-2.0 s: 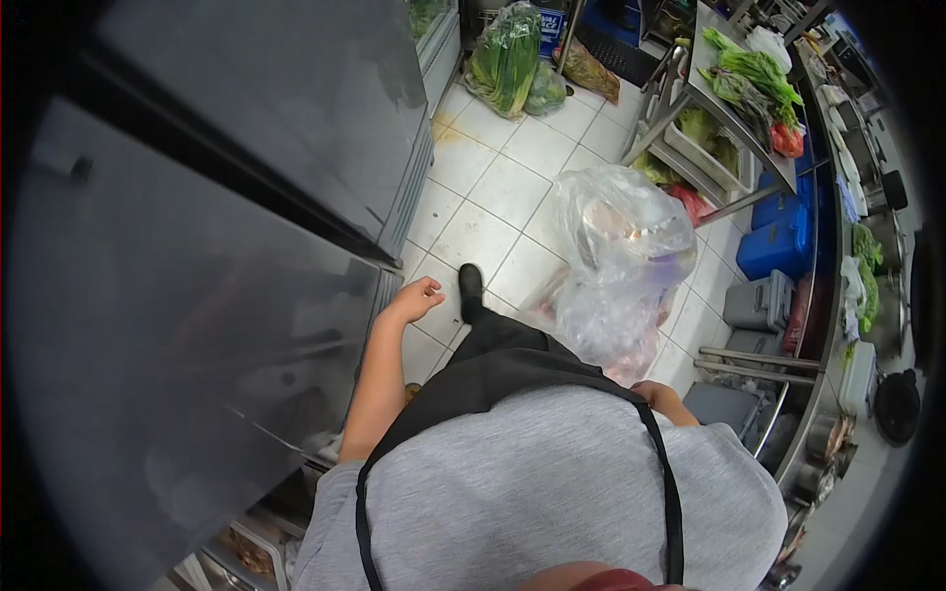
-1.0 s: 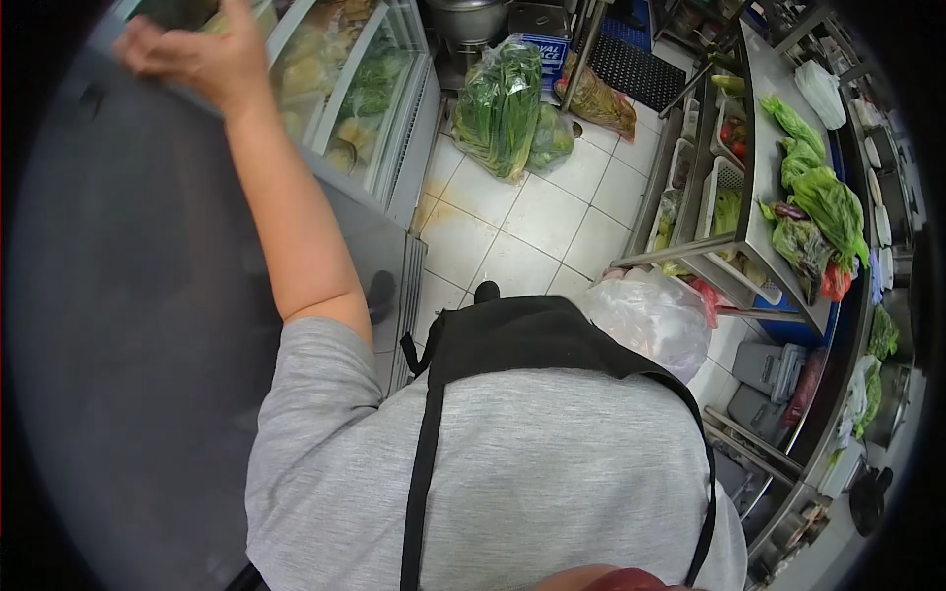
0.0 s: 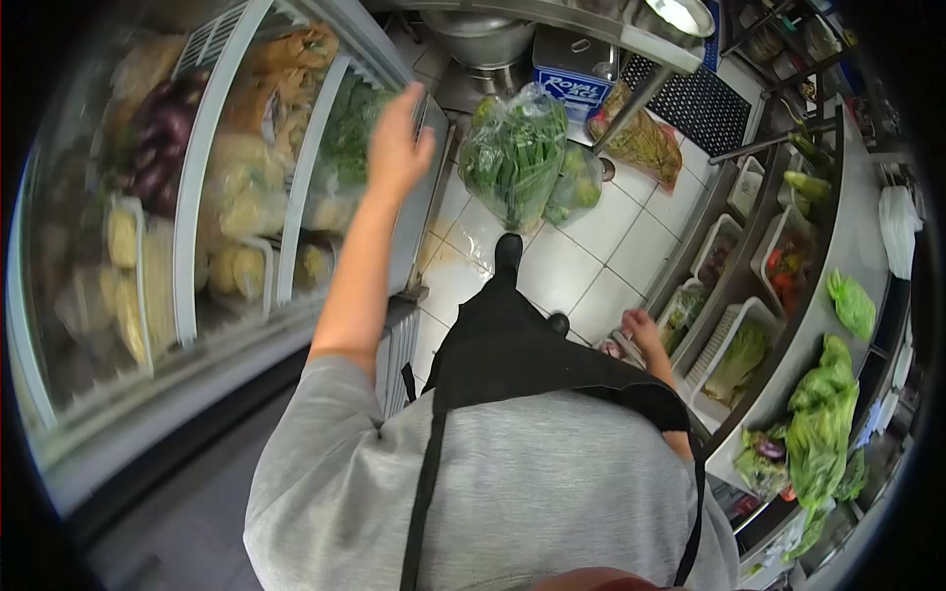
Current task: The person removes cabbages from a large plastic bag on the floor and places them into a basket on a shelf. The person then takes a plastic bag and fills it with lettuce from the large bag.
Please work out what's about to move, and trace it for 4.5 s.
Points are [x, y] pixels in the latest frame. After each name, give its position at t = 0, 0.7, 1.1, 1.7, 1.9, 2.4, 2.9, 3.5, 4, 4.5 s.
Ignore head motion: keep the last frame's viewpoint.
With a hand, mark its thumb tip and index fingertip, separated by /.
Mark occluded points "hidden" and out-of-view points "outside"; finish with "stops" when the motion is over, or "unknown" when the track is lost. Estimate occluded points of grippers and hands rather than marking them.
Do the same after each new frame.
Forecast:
large clear plastic bag of vegetables: [513, 157] [513, 156] [519, 189] [487, 277] [477, 276] [513, 266] [544, 263] [504, 243] [502, 248] [498, 251]
left hand: [426, 128]/[416, 89] [538, 141]/[521, 138] [550, 233]/[532, 224] [466, 356]/[462, 344] [462, 357]/[460, 349] [572, 310]/[557, 312] [504, 261]/[509, 265] [467, 223]/[450, 198] [505, 258]/[516, 239] [505, 253]/[513, 232]
right hand: [623, 315]/[623, 314] [579, 389]/[578, 391] [604, 343]/[603, 341] [577, 354]/[578, 354] [567, 358]/[569, 356] [574, 357]/[573, 354] [561, 291]/[573, 271] [540, 331]/[544, 333] [547, 263]/[550, 252] [531, 267]/[537, 258]

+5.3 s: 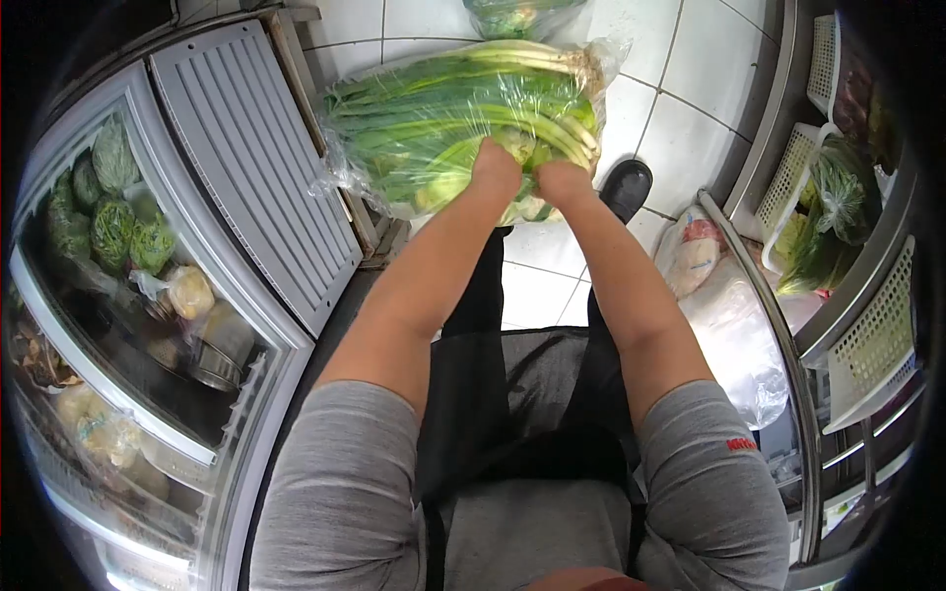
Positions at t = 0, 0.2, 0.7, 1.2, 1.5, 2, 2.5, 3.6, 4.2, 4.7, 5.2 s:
large clear plastic bag of vegetables: [466, 130] [470, 131] [507, 118] [497, 129] [494, 129] [520, 124] [619, 137] [687, 55] [689, 77] [687, 78] [703, 95]
left hand: [506, 178]/[501, 177] [517, 173]/[508, 172] [530, 133]/[537, 118] [501, 195]/[491, 192] [459, 185]/[444, 182] [452, 125]/[428, 98] [551, 72]/[534, 74] outside [688, 5]/outside outside [735, 45]/[735, 35]
right hand: [540, 189]/[543, 180] [565, 193]/[568, 185] [610, 143]/[613, 135] [524, 203]/[530, 198] [567, 223]/[582, 223] [559, 227]/[576, 226] [693, 226]/[703, 227] [710, 186]/[722, 189] [748, 106]/[752, 119] [734, 157]/[729, 168] [749, 149]/[737, 154]

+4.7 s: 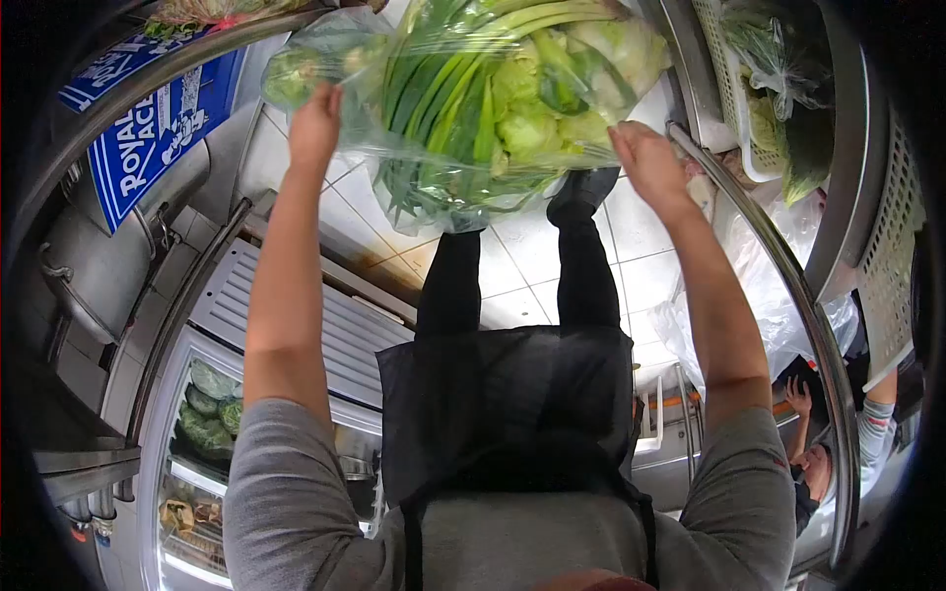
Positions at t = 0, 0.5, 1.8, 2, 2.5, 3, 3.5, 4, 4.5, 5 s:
large clear plastic bag of vegetables: [503, 103] [524, 108] [500, 93] [509, 80] [530, 47] [521, 53] [548, 68] [522, 51] stops
pale napa cabbage: hidden hidden hidden hidden [578, 96] [578, 96] [578, 96] [554, 77] [561, 84] [548, 86]
left hand: [345, 84]/[339, 90] [519, 7]/outside [517, 183]/[516, 167] [554, 111]/[544, 79] [596, 92]/[588, 34] [507, 5]/outside [609, 86]/[607, 61] [582, 42]/[562, 27] [592, 60]/[569, 21] [581, 92]/[558, 45]
right hand: [612, 130]/[622, 139] [625, 103]/[625, 112] [583, 143]/[587, 136] [594, 103]/[603, 96] [640, 76]/[655, 90] [654, 32]/[658, 32] [650, 90]/[660, 90] [593, 73]/[581, 76] [590, 65]/[581, 61] [580, 65]/[566, 57]

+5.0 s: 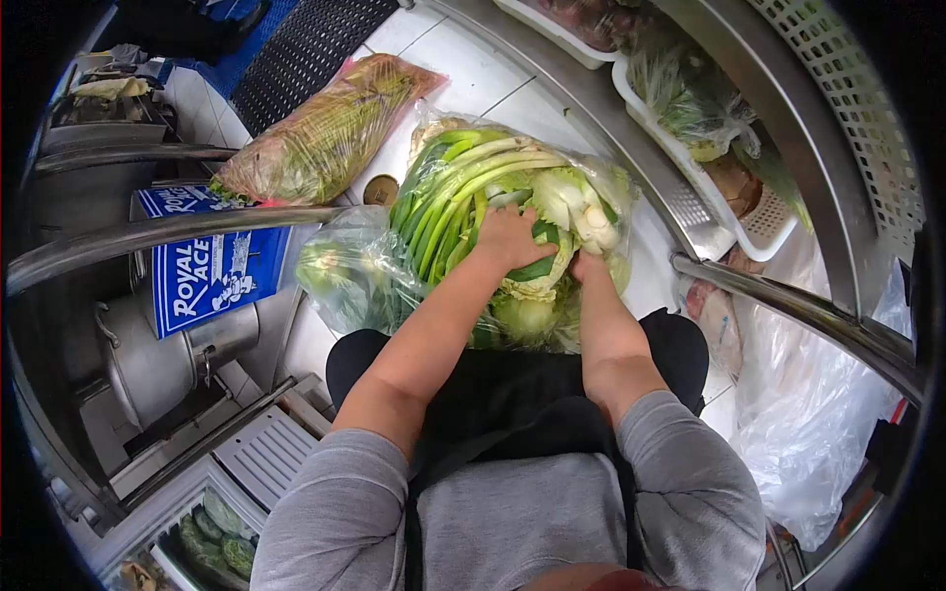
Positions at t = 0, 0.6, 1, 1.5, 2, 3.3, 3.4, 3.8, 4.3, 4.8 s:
pale napa cabbage: [538, 259] [503, 298] [482, 283] [491, 308] [533, 314] [666, 261] [661, 256] [661, 272] [562, 264] hidden
left hand: [555, 250]/[527, 212] [506, 311]/[501, 246] [495, 227]/[471, 159] [353, 230]/[360, 199] [513, 375]/[465, 250] [643, 207]/[632, 183] [652, 199]/[636, 183] [655, 256]/[633, 221] [519, 270]/[550, 268] [132, 63]/outside
right hand: [574, 233]/[561, 229] [579, 240]/[542, 234] [572, 229]/[520, 222] [601, 259]/[540, 243] [647, 201]/[546, 199] [679, 273]/[670, 282] [678, 281]/[666, 289] [685, 280]/[666, 260] [602, 184]/[599, 156] unknown

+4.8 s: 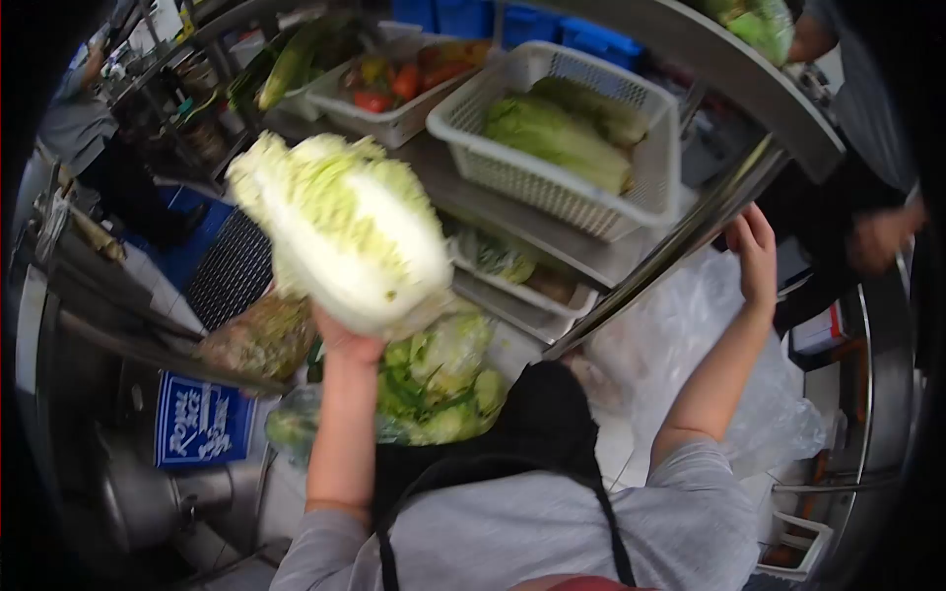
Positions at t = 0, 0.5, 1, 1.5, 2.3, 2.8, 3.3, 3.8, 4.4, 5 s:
pale napa cabbage: [349, 233] [365, 221] [548, 72] hidden hidden hidden hidden hidden hidden hidden
long green napa cabbage: [559, 142] [551, 143] [553, 141] [556, 139] [545, 121] [533, 120] [532, 126] [536, 124] [527, 124] [519, 125]
long green napa cabbage: [594, 108] [594, 108] [580, 89] [564, 69] [598, 94] [584, 88] [596, 97] [630, 89] [557, 119] [500, 55]
left hand: [315, 259]/[351, 227] [320, 249]/[358, 210] [521, 52]/[545, 60] [563, 164]/[542, 141] [543, 126]/[528, 96] [537, 131]/[512, 103] [536, 133]/[511, 104] [533, 128]/[507, 98] [523, 151]/[477, 90] [408, 43]/[426, 40]
right hand: [732, 210]/[725, 211] [584, 180]/[575, 125] [607, 137]/[625, 87] [600, 110]/[609, 61] [617, 89]/[627, 60] [611, 109]/[615, 73] [621, 110]/[618, 71] [682, 131]/[699, 81] [629, 164]/[639, 103] [617, 15]/[592, 5]

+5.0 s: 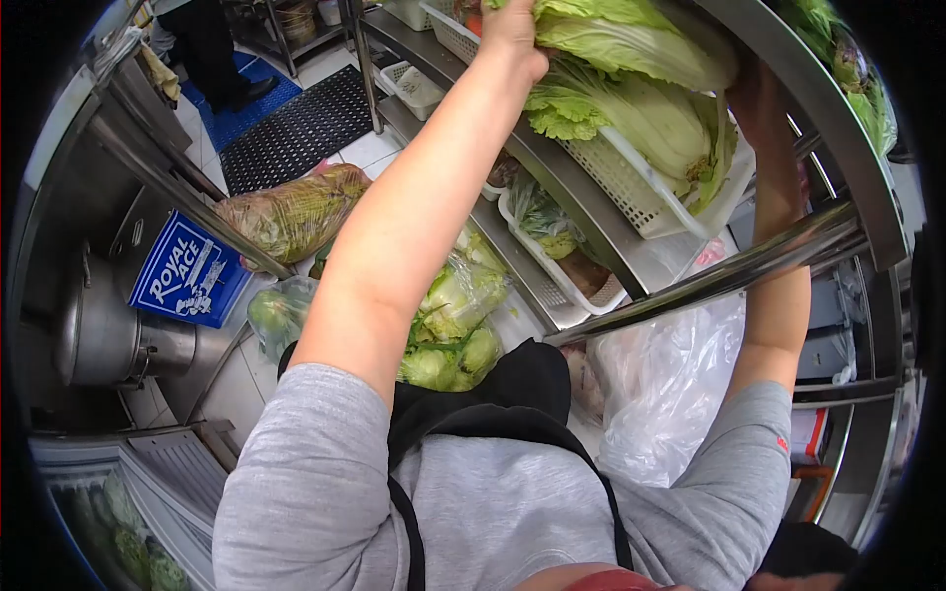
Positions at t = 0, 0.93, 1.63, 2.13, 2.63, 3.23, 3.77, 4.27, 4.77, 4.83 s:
leafy pale napa cabbage: [463, 293] [463, 293] [455, 294] [460, 292] [460, 291] [458, 305] [435, 192] [417, 207] [439, 88] [463, 64]
long green napa cabbage: [628, 33] [519, 31] [519, 31] [519, 31] [519, 31] [519, 31] [519, 31] [519, 31] hidden hidden

